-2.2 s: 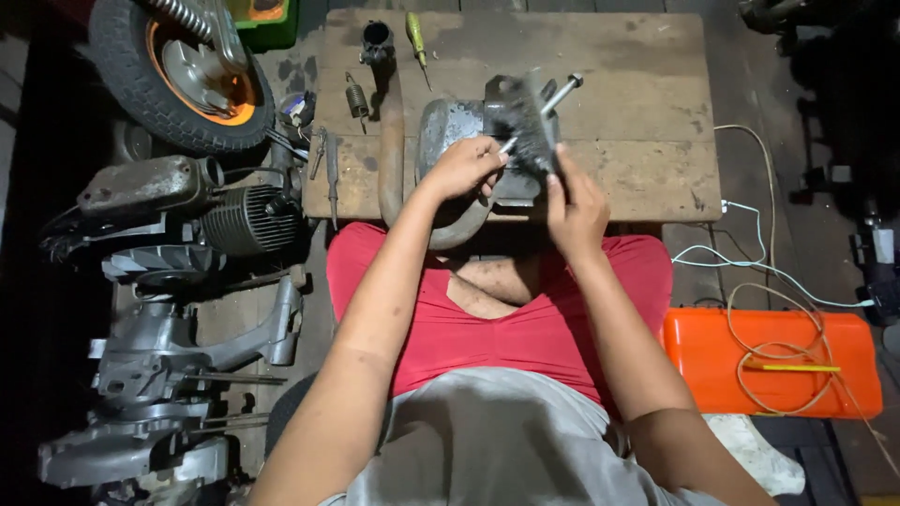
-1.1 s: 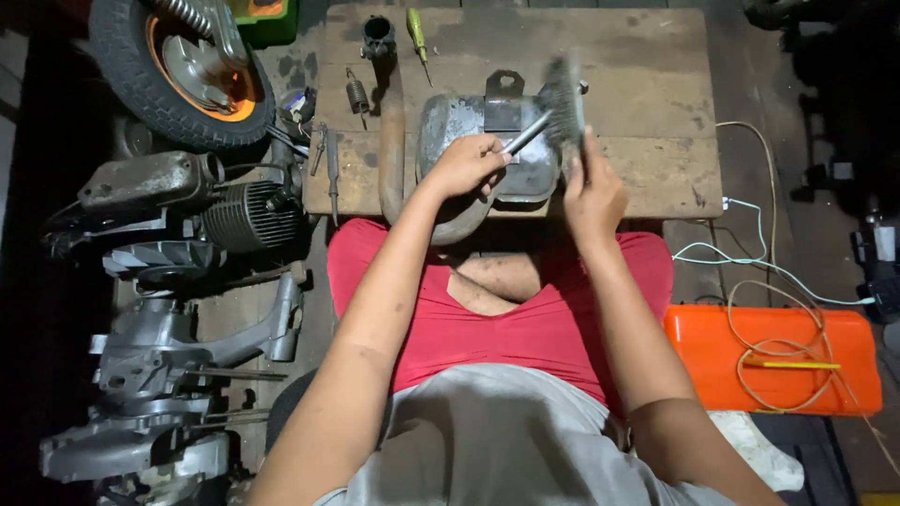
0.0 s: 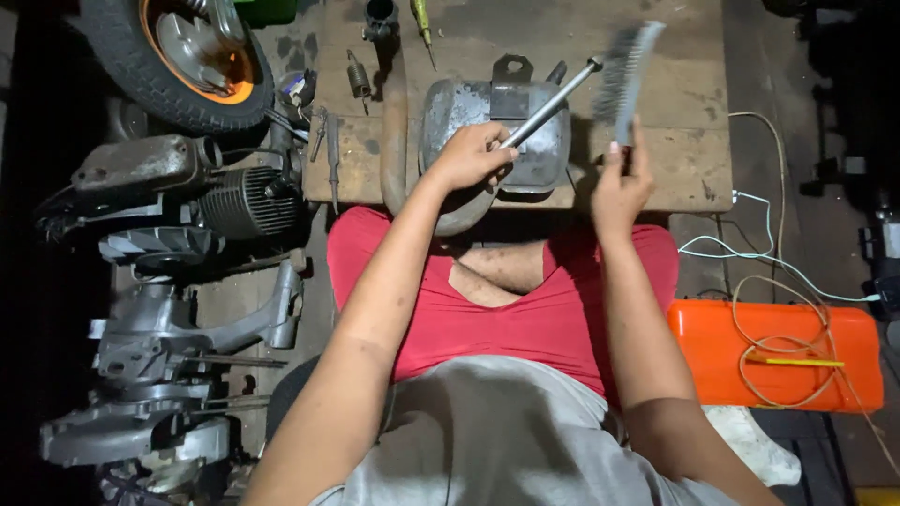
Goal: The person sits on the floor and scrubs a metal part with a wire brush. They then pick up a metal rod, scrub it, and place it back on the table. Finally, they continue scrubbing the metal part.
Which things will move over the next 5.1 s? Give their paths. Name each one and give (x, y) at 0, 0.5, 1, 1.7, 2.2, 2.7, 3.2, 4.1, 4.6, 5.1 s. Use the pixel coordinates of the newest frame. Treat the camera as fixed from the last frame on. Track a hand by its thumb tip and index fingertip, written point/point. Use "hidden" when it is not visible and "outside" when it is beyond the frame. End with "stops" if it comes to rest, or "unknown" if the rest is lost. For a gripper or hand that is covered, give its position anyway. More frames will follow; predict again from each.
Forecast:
wire brush with red handle: (623, 119) (621, 133) stops
long metal rod (bolt): (543, 112) (540, 106) (511, 114) (485, 103) (339, 132) (340, 106) (340, 109) (350, 100) stops
left hand: (512, 155)/(512, 153) (513, 143)/(518, 151) (500, 126)/(510, 147) (480, 119)/(492, 133) (363, 187)/(338, 166) (349, 163)/(337, 144) (357, 168)/(342, 142) (487, 109)/(475, 81) (483, 147)/(458, 110) unknown
right hand: (617, 147)/(638, 117) (611, 130)/(616, 119) (511, 83)/(532, 97) (487, 87)/(485, 84) (326, 90)/(336, 83) (339, 90)/(341, 90) (368, 119)/(380, 115) (534, 131)/(541, 106) (536, 131)/(541, 106) (531, 111)/(544, 86)

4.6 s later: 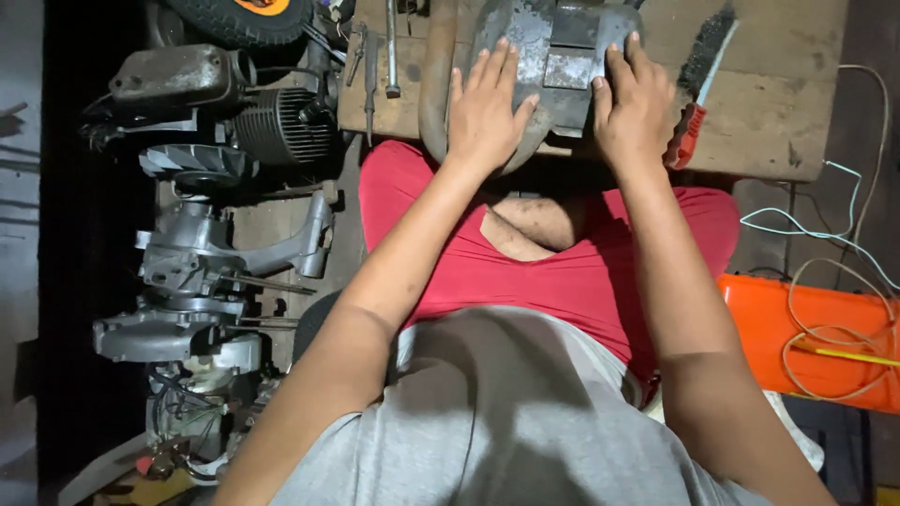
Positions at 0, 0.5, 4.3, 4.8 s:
gray metal muffler with curved pipe: (554, 67) (553, 63) (535, 83) (537, 85)
right hand: (600, 77)/(611, 47) (599, 52)/(619, 21) (615, 19)/outside (607, 29)/(610, 4)

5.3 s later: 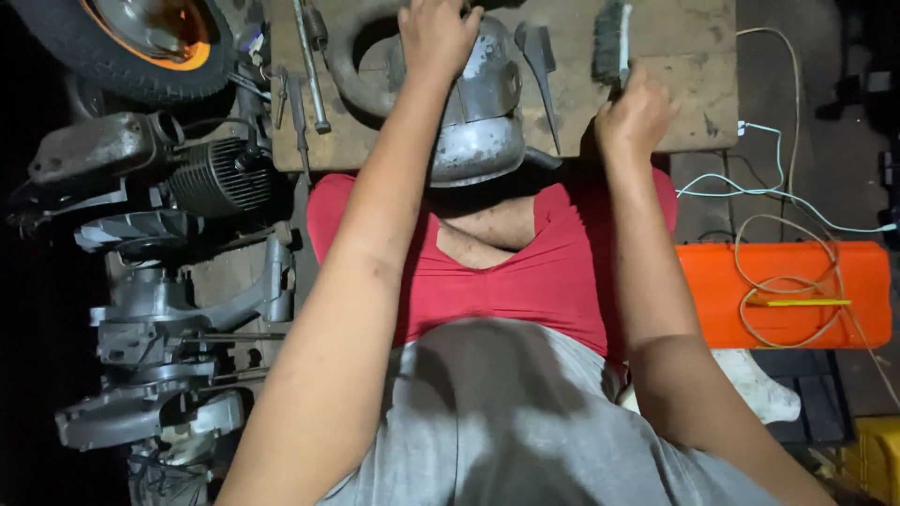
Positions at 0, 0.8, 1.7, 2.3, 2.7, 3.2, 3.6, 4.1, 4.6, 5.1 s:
wire brush with red handle: (620, 73) (536, 21) (532, 11) (535, 35) (550, 52) (551, 51) (553, 55) (549, 53) (542, 49) (541, 50)
right hand: (615, 96)/(630, 66) (540, 28)/(542, 11) (549, 29)/outside (551, 45)/(539, 12) (571, 64)/(544, 39) (568, 57)/(539, 34) (572, 57)/(541, 42) (569, 57)/(538, 46) (560, 52)/(529, 40) (560, 53)/(531, 39)

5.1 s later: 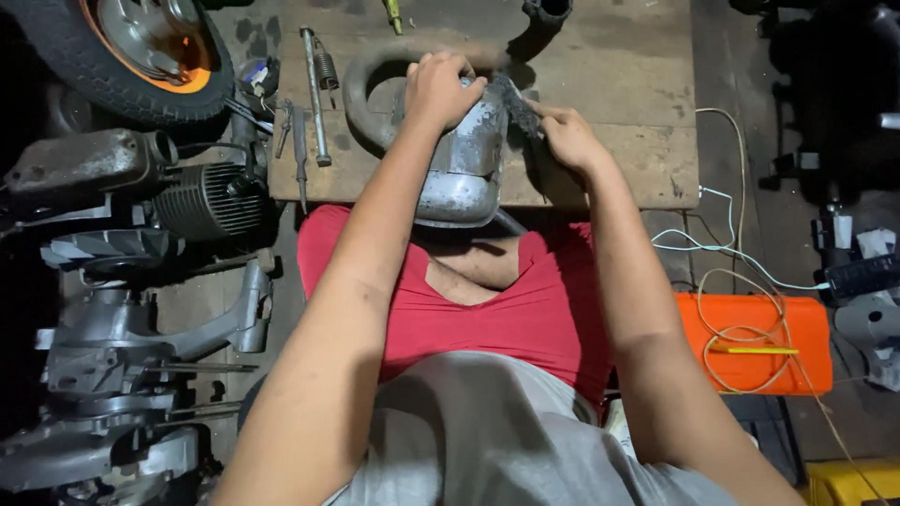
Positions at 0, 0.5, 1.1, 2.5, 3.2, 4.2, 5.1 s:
wire brush with red handle: (533, 115) (529, 110) (531, 122) (537, 137) (535, 130) (550, 111) (541, 94)
right hand: (548, 120)/(522, 105) (542, 114)/(517, 98) (545, 128)/(522, 106) (547, 154)/(532, 124) (548, 145)/(530, 117) (556, 125)/(556, 106) (544, 103)/(544, 86)

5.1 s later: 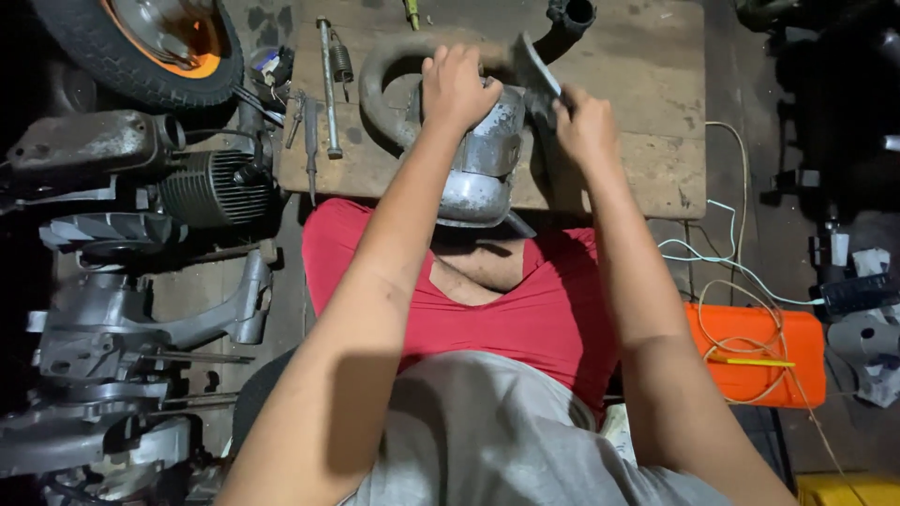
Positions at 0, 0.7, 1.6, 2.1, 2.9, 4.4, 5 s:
wire brush with red handle: (554, 96) (549, 94) (540, 91) (557, 105) (561, 98) (545, 115) (544, 98)
right hand: (558, 105)/(557, 88) (552, 98)/(562, 95) (541, 101)/(548, 96) (559, 115)/(565, 116) (577, 129)/(569, 85) (553, 141)/(547, 95) (567, 112)/(538, 80)

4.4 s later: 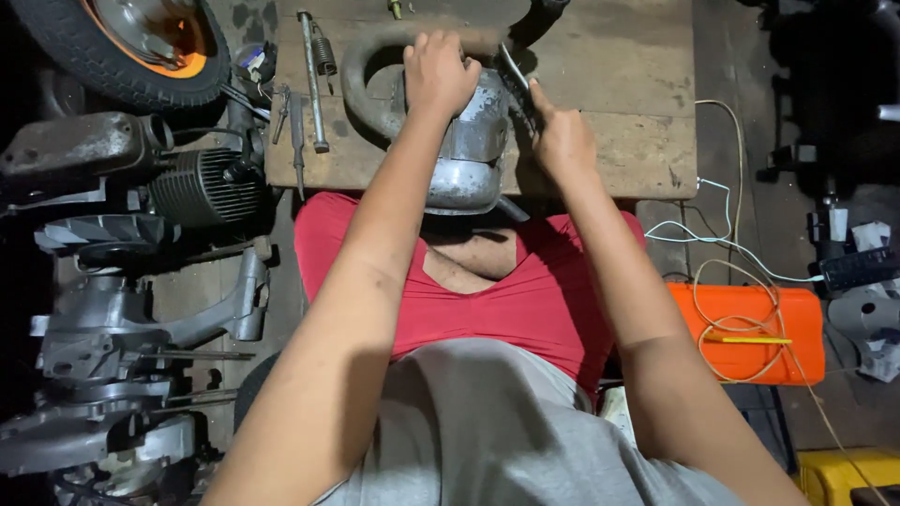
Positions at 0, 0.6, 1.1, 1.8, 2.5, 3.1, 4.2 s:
right hand: (539, 125)/(531, 78) (551, 95)/(521, 63) (555, 106)/(519, 69) (558, 141)/(541, 96) (562, 143)/(542, 94) (542, 116)/(528, 76) (550, 126)/(545, 80)

